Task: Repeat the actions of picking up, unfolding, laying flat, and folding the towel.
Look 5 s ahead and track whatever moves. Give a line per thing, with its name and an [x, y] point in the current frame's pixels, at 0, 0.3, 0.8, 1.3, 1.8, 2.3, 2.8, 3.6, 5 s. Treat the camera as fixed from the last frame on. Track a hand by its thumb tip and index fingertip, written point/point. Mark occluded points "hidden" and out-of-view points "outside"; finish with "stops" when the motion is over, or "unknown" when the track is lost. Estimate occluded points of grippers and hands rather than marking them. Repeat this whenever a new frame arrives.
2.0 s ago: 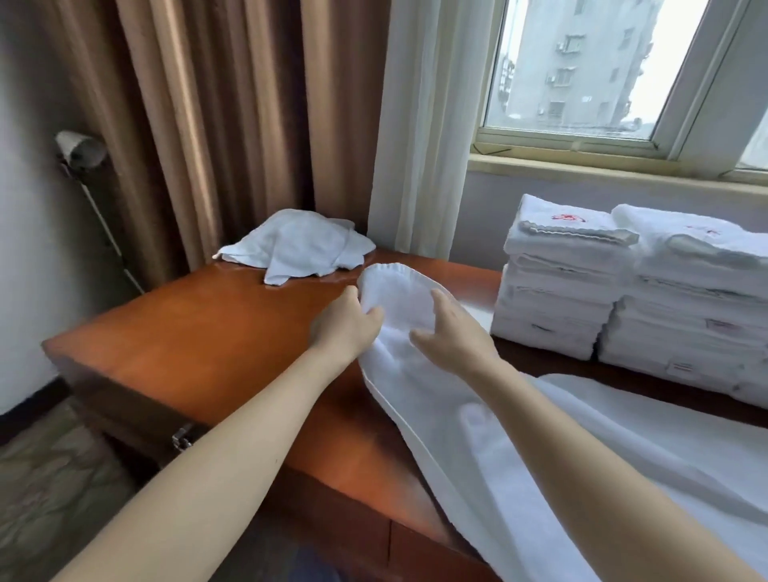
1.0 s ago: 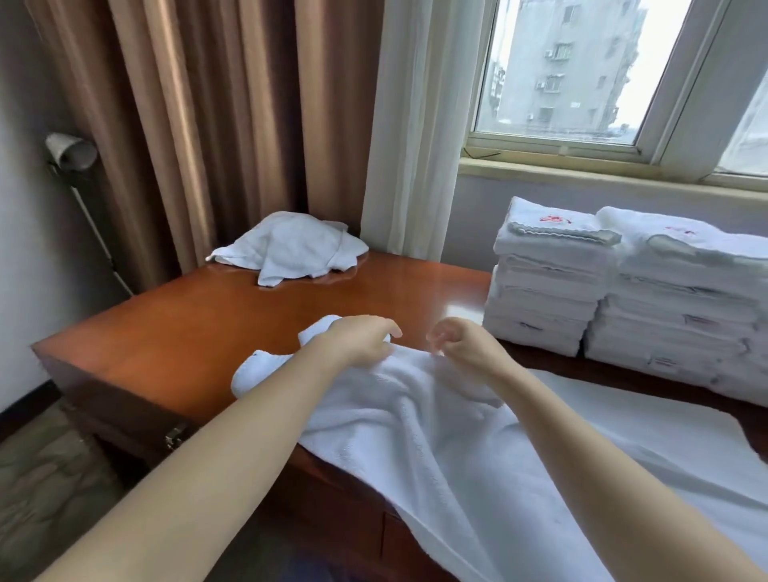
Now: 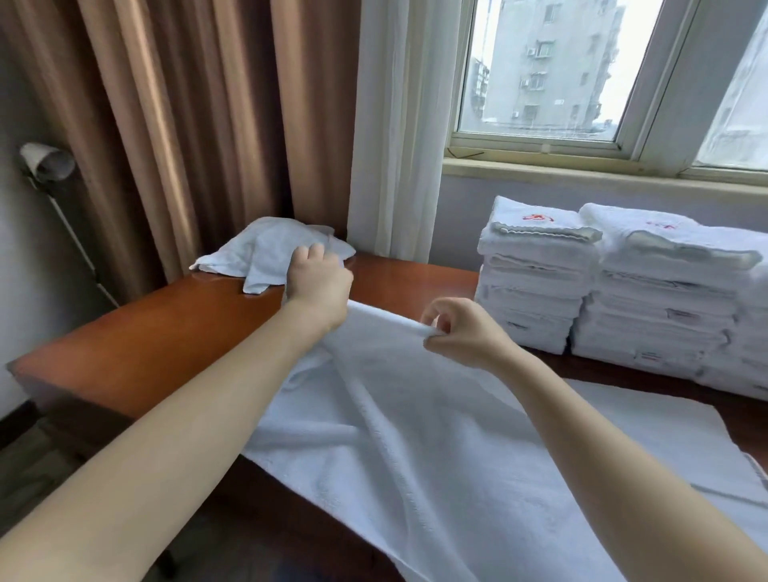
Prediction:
white towel with red flower logo: [486, 450] [479, 462] [488, 457] [455, 431] [414, 415] [403, 415] [408, 406] [395, 411] [409, 427]
left hand: [328, 297]/[334, 293] [323, 374]/[312, 362] [353, 357]/[373, 348] [298, 296]/[309, 287] [255, 327]/[242, 339] [265, 346]/[289, 329] [309, 316]/[311, 332] [255, 305]/[243, 294] [300, 340]/[301, 320]
right hand: [431, 340]/[426, 331] [411, 340]/[409, 344] [436, 358]/[425, 355] [391, 332]/[378, 315] [284, 325]/[269, 303] [297, 342]/[312, 346] [338, 247]/[321, 239] [337, 234]/[325, 223] [331, 344]/[323, 336]

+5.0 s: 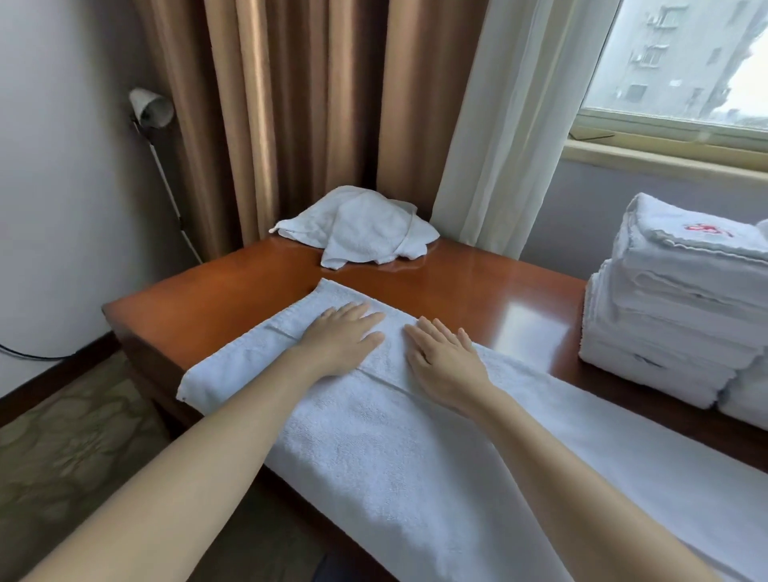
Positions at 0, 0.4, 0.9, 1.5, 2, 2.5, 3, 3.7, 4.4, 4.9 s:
white towel with red flower logo: [492, 456] [489, 446] [519, 473] [566, 519] [610, 506] [549, 431] [532, 409] [537, 418] [497, 386] [490, 384]
left hand: [380, 332]/[382, 309] [378, 310]/[381, 304] [332, 376]/[341, 375] [268, 448]/[297, 412] [267, 366]/[281, 356] [365, 276]/[367, 274] [400, 297]/[399, 289] [486, 325]/[469, 304] [719, 496]/[731, 437] [761, 501]/[765, 473]
right hand: [415, 344]/[404, 332] [421, 328]/[416, 319] [395, 395]/[387, 372] [419, 558]/[426, 498] [515, 455]/[495, 450] [554, 345]/[545, 351] [547, 345]/[539, 353] [554, 367]/[541, 354] outside outside

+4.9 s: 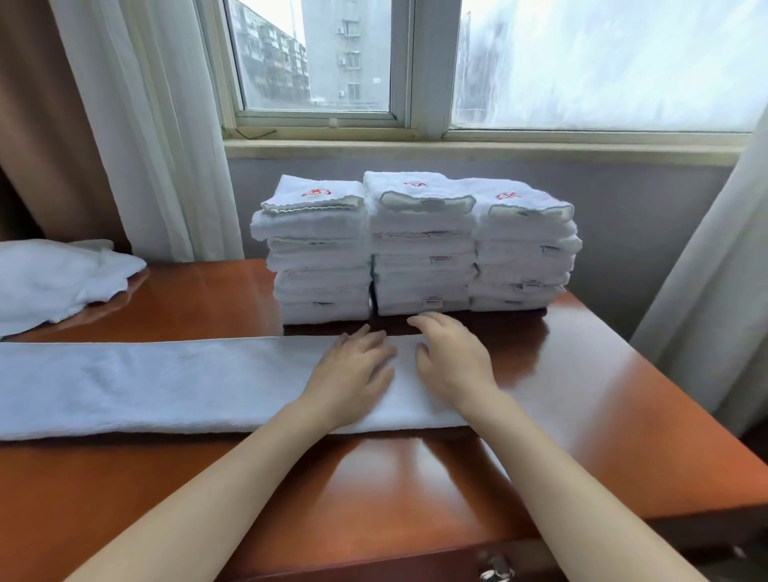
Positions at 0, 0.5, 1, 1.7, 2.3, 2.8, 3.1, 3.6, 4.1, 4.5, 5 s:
white towel with red flower logo: [216, 384] [211, 382] [249, 382] [237, 379] [239, 383] [300, 376] [341, 377] [333, 378] [332, 380] [351, 379] [293, 380]
left hand: [390, 362]/[395, 342] [305, 364]/[300, 335] [157, 371]/[161, 344] outside outside [121, 313]/[116, 322] [214, 343]/[204, 347] [134, 326]/[157, 311] [172, 368]/[169, 336] [218, 370]/[222, 342] [399, 375]/[395, 340]
right hand: [426, 343]/[413, 313] [384, 359]/[385, 337] [201, 366]/[209, 340] [96, 388]/[107, 360] [107, 398]/[115, 365] [191, 377]/[200, 351] [214, 380]/[219, 347] [176, 349]/[172, 321] [180, 388]/[205, 343] [258, 368]/[248, 346] [425, 372]/[425, 346]

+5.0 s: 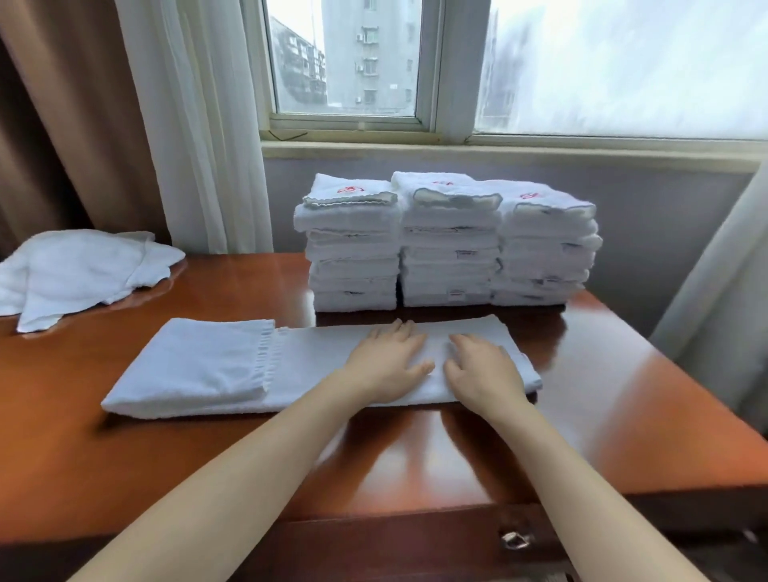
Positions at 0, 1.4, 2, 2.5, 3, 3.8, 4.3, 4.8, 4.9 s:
white towel with red flower logo: [324, 364] [280, 357] [255, 366] [260, 369] [276, 382] [351, 401] [344, 333] [334, 212] [338, 198]
left hand: [429, 359]/[424, 328] [241, 256]/[256, 280] [166, 333]/[170, 319] [203, 327]/[220, 315] [223, 355]/[208, 365] [326, 422]/[316, 353] [310, 333]/[307, 250] [284, 187]/[281, 104] [294, 164]/[289, 87]
right hand: [453, 357]/[452, 334] [237, 311]/[237, 261] [220, 344]/[218, 333] [217, 353]/[218, 338] [289, 355]/[307, 350] [370, 406]/[374, 359] [380, 331]/[371, 261] [369, 184]/[362, 115] [374, 163]/[368, 102]

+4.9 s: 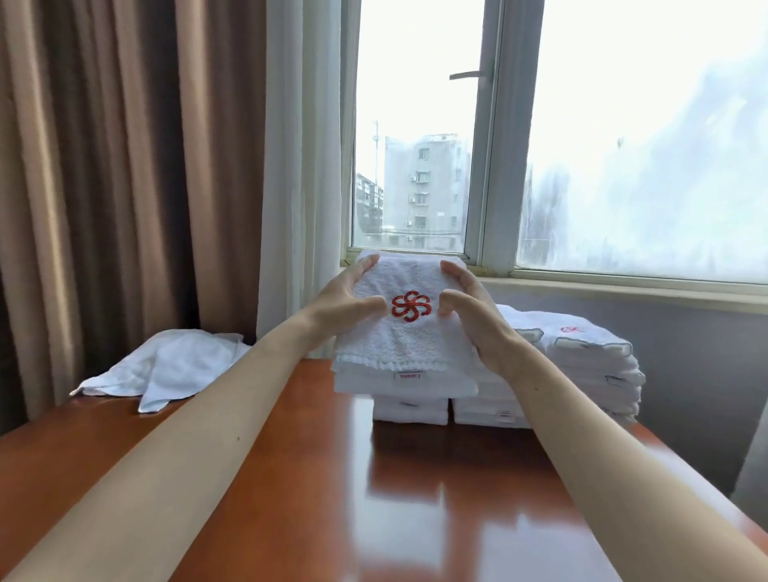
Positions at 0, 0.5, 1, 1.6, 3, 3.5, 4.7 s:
white towel with red flower logo: [406, 324] [419, 284] [414, 315] [412, 313] hidden [403, 303] [403, 303]
white towel with dark red flower logo: [178, 365] [178, 365] [178, 365] [178, 365] [178, 365] [199, 370] [209, 403]
left hand: [386, 307]/[384, 255] [406, 261]/[402, 230] [400, 297]/[398, 278] [381, 298]/[380, 292] [192, 393]/[188, 373] [214, 401]/[219, 385] [239, 335]/[226, 347]
right hand: [440, 308]/[435, 265] [443, 262]/[439, 239] [434, 295]/[431, 285] [403, 289]/[400, 293] [230, 379]/[221, 368] [241, 395]/[241, 399] [243, 320]/[251, 320]

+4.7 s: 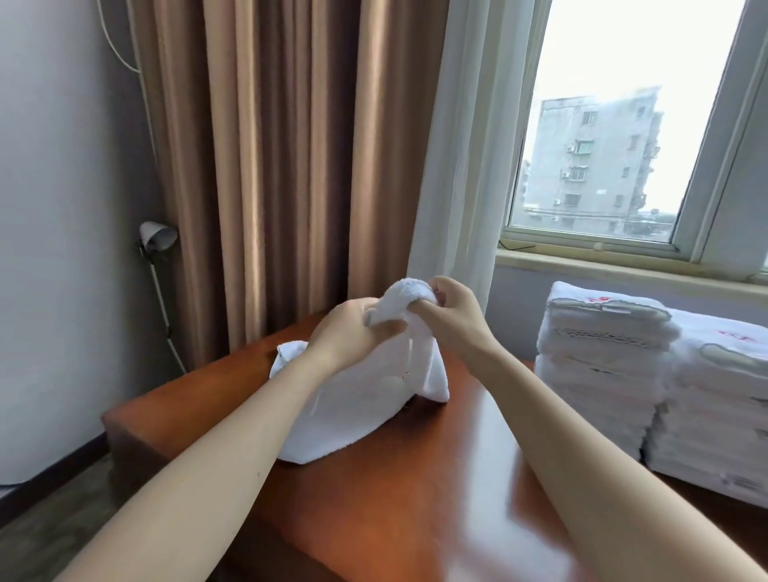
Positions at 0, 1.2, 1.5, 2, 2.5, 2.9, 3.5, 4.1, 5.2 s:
white towel with dark red flower logo: [366, 378] [567, 424] [716, 481] [739, 417] [697, 496] outside outside outside outside
left hand: [405, 317]/[391, 327] [519, 303]/[509, 328] [640, 332]/[631, 354] [658, 272]/[612, 299] [584, 429]/[566, 411] outside/[494, 555] [643, 552]/[638, 556] [711, 531]/[731, 516] [712, 473]/[703, 460]
right hand: [412, 302]/[421, 304] [740, 444]/outside outside outside outside outside outside/[721, 569] outside outside

